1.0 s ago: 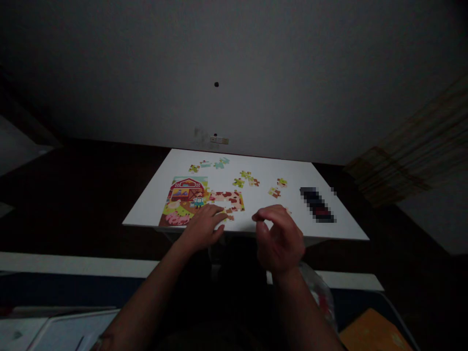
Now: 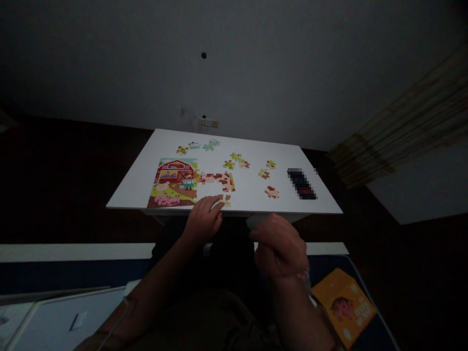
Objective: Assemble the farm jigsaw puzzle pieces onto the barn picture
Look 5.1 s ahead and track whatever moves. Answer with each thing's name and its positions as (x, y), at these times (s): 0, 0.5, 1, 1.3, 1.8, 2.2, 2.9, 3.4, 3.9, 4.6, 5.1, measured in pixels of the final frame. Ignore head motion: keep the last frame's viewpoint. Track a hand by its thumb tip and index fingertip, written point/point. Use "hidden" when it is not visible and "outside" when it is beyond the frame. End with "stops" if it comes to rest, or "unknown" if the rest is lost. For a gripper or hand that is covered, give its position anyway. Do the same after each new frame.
right hand: (262, 230)/(253, 232) (244, 193)/(235, 187) (240, 192)/(232, 186) (240, 193)/(232, 187) (239, 193)/(231, 187) (240, 193)/(233, 186) (241, 193)/(233, 188) (238, 194)/(230, 190) (279, 194)/(270, 190) (270, 196)/(278, 188) (268, 196)/(278, 188)

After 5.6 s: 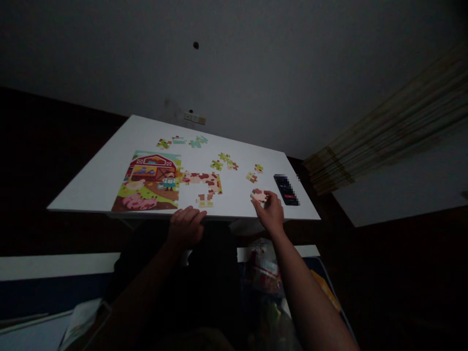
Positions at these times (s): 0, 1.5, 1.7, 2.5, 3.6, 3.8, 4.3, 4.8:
green, cream and brown puzzle piece: (233, 165) (233, 165) (233, 165) (231, 173) (199, 196) (199, 191) (189, 199) (199, 195)
left hand: (199, 223)/(205, 213) (139, 207)/(125, 214) (115, 196)/(99, 205) unknown
right hand: (255, 200)/(266, 193) (257, 198)/(260, 192) (241, 183)/(242, 176) (227, 175)/(232, 163) (203, 194)/(207, 187) (197, 199)/(197, 183) (192, 202)/(190, 194) (200, 199)/(201, 189)

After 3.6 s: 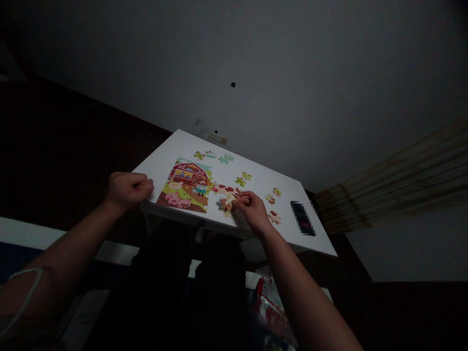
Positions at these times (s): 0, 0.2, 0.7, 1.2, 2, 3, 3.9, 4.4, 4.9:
green, cream and brown puzzle piece: (227, 205) (227, 200) (216, 206) (227, 204) hidden (237, 211) (240, 213) (214, 203) (215, 206)
left hand: (151, 183)/(135, 194) (152, 183)/(136, 194) (151, 183)/(135, 194) (153, 182)/(138, 192) (158, 183)/(144, 192) (157, 182)/(144, 190) (233, 244)/(240, 223) (232, 247)/(235, 228) (233, 247)/(236, 230)
right hand: (235, 202)/(238, 197) (229, 206)/(230, 192) (223, 208)/(221, 201) (232, 207)/(232, 198) unknown

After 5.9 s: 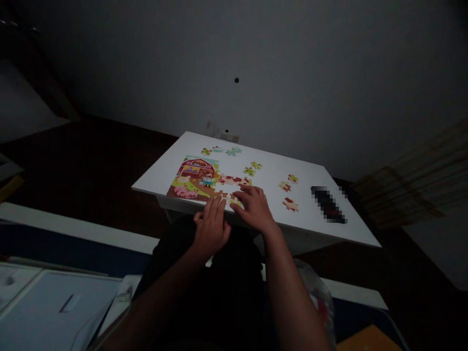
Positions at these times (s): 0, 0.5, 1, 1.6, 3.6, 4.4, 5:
yellow-green and cream puzzle piece: (285, 186) (285, 186) (285, 186) (285, 186) (283, 186) (247, 196) (246, 198)
right hand: (234, 205)/(234, 194) (235, 206)/(235, 194) (233, 204)/(232, 193) (258, 197)/(255, 186) (284, 187)/(287, 183) (248, 197)/(246, 190) (248, 200)/(246, 194)

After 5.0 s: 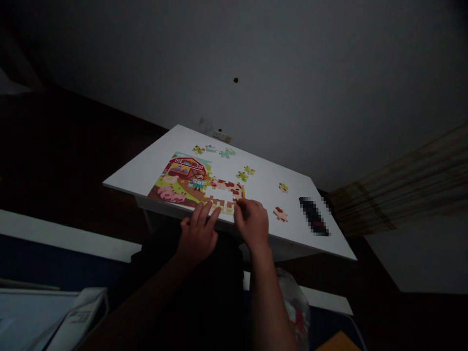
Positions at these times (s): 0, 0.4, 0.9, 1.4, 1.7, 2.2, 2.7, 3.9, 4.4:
left hand: (212, 230)/(221, 210) (214, 229)/(221, 209) (214, 229)/(221, 209) (213, 230)/(221, 210) (212, 229)/(220, 210) (213, 227)/(220, 210) (213, 229)/(221, 209) (225, 228)/(231, 209) (233, 227)/(236, 208)
right hand: (241, 209)/(239, 202) (239, 222)/(237, 206) (238, 219)/(234, 204) (239, 218)/(234, 205) (237, 219)/(233, 204) (232, 218)/(232, 203) (239, 216)/(240, 205) (242, 213)/(241, 204) (243, 213)/(241, 201)

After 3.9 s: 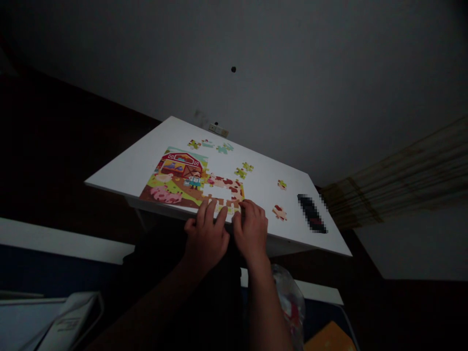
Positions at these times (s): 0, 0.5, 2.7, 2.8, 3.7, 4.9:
green puzzle piece with pink patch: (282, 184) (282, 184) (268, 188) (266, 188) (234, 197) (208, 187)
left hand: (223, 229)/(230, 209) (232, 228)/(236, 208) (225, 234)/(233, 209) (225, 234)/(233, 209) (227, 233)/(234, 209) (218, 233)/(226, 218)
right hand: (242, 214)/(240, 203) (242, 213)/(241, 200) (267, 189)/(271, 177) (267, 188)/(271, 176) (238, 204)/(241, 193) (216, 189)/(215, 184)

